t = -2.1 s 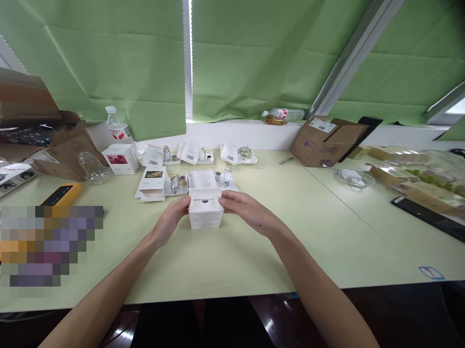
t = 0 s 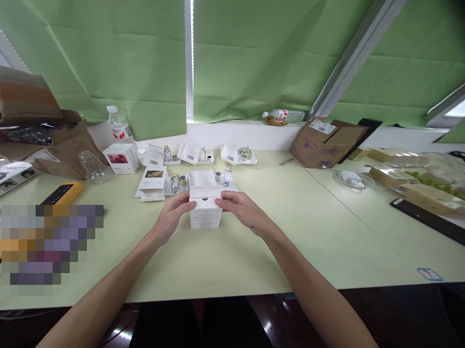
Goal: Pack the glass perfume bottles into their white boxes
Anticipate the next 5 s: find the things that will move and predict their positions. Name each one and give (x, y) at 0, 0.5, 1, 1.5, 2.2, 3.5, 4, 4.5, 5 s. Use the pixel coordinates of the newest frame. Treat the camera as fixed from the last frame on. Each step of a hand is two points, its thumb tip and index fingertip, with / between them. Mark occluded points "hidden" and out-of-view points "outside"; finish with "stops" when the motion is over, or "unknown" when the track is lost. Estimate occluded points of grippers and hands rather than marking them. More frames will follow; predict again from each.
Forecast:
left hand: (197, 201)/(203, 191) (196, 203)/(196, 190) (197, 206)/(201, 197) (197, 207)/(202, 201) (197, 208)/(205, 201) (197, 206)/(204, 200) (197, 206)/(204, 200) (196, 205)/(202, 199) (195, 202)/(202, 194)
right hand: (217, 199)/(212, 205) (218, 200)/(212, 192) (218, 200)/(211, 195) (217, 206)/(212, 198) (217, 202)/(211, 197) (217, 200)/(211, 196) (217, 200)/(211, 196) (217, 200)/(211, 194) (217, 200)/(209, 199)

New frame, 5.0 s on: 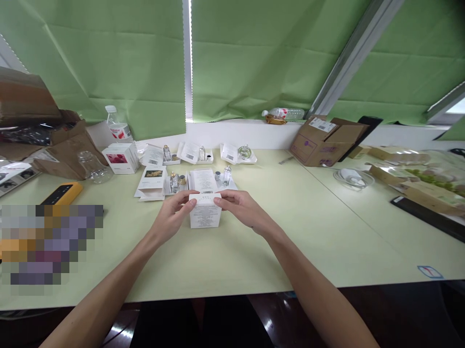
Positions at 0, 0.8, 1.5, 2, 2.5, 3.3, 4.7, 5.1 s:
left hand: (195, 202)/(202, 193) (198, 201)/(207, 198) (199, 201)/(207, 201) (203, 203)/(207, 205) (198, 202)/(206, 203) (192, 199)/(203, 199) (200, 204)/(206, 199) (201, 205)/(207, 201)
right hand: (216, 199)/(209, 198) (214, 201)/(211, 208) (213, 202)/(208, 210) (208, 205)/(207, 210) (215, 204)/(210, 202) (223, 201)/(211, 200) (212, 203)/(207, 209) (209, 205)/(206, 208)

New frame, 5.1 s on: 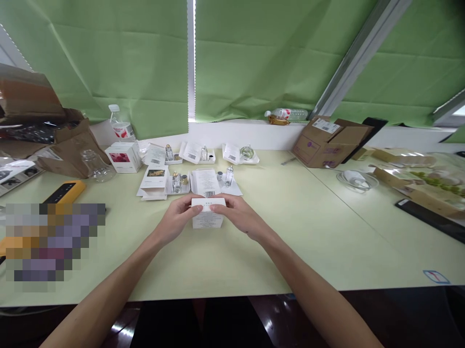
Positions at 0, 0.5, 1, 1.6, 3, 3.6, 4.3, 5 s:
left hand: (203, 205)/(209, 201) (201, 203)/(207, 197) (203, 206)/(208, 198) (206, 206)/(210, 189) (197, 197)/(204, 199) (199, 202)/(201, 197) (200, 204)/(203, 194) (198, 205)/(204, 193)
right hand: (211, 205)/(208, 208) (219, 201)/(218, 211) (220, 195)/(216, 204) (214, 205)/(205, 194) (217, 212)/(209, 195) (220, 198)/(212, 194) (218, 199)/(209, 191) (214, 208)/(214, 189)

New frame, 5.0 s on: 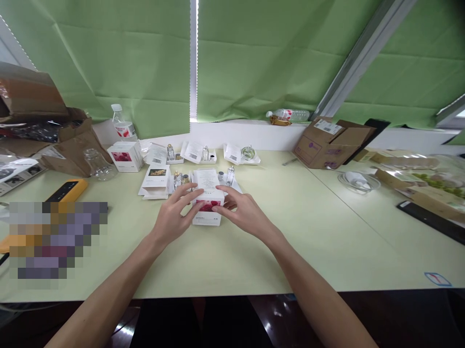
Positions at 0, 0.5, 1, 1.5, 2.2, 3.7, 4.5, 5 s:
white perfume box with red flower picture: (208, 208) (207, 207) (205, 204) (187, 202) (135, 204) (126, 164) (124, 159) (120, 161)
left hand: (200, 204)/(206, 192) (210, 213)/(207, 194) (214, 215)/(211, 195) (194, 207)/(195, 191) (145, 214)/(137, 189) (135, 179)/(125, 156) (135, 172)/(125, 151) (119, 176)/(107, 160)
right hand: (215, 208)/(215, 188) (211, 212)/(213, 214) (216, 219)/(215, 217) (216, 215)/(212, 208) (217, 217)/(213, 211) (215, 219)/(210, 216) (215, 220)/(210, 219) (214, 221)/(211, 221)

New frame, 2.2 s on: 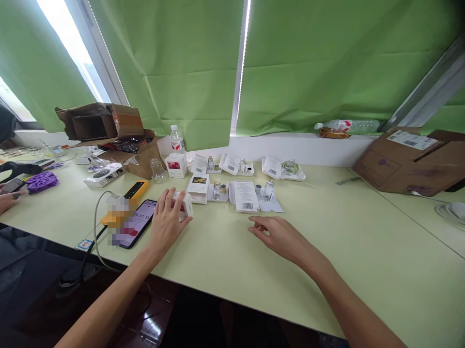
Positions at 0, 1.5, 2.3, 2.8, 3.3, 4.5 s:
white perfume box with red flower picture: (183, 205) (176, 172) stops
left hand: (189, 214)/(186, 193) (181, 184)/(177, 165) (182, 179)/(176, 161) (172, 181)/(165, 168) (152, 221)/(153, 206) (230, 220)/(230, 215)
right hand: (253, 229)/(249, 223) (251, 232)/(245, 228) (251, 232)/(246, 231) (250, 233)/(246, 233) (249, 235)/(247, 238) (267, 217)/(264, 215)

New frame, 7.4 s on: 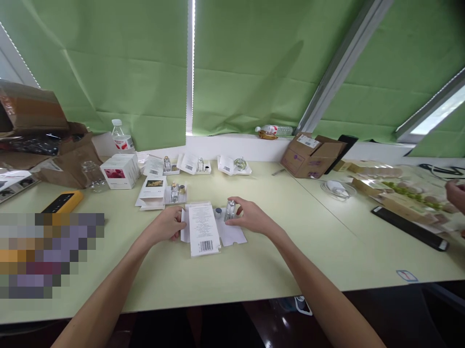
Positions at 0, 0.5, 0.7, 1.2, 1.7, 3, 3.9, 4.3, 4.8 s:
flat white carton with barcode: (203, 228) (201, 232) (200, 232) (198, 233) (199, 235) (206, 236) (204, 223) (206, 221) (205, 219)
clear glass perfume bottle: (231, 210) (236, 195) stops
small grey bottle cap: (219, 214) (219, 214) (219, 214) (223, 213) (241, 206) (245, 206) stops
left hand: (186, 226)/(191, 220) (184, 227)/(188, 215) (184, 226)/(187, 211) (186, 221)/(188, 215) (182, 226)/(186, 218) (193, 221)/(192, 226) (198, 216)/(195, 210) (200, 217)/(194, 206) (199, 215)/(197, 209)
right hand: (228, 223)/(228, 201) (231, 204)/(237, 186) (237, 194)/(243, 183) (223, 217)/(220, 214) (241, 210)/(241, 208) (216, 224)/(228, 236) (218, 215)/(217, 220) (219, 213)/(215, 210) (214, 221)/(210, 210)

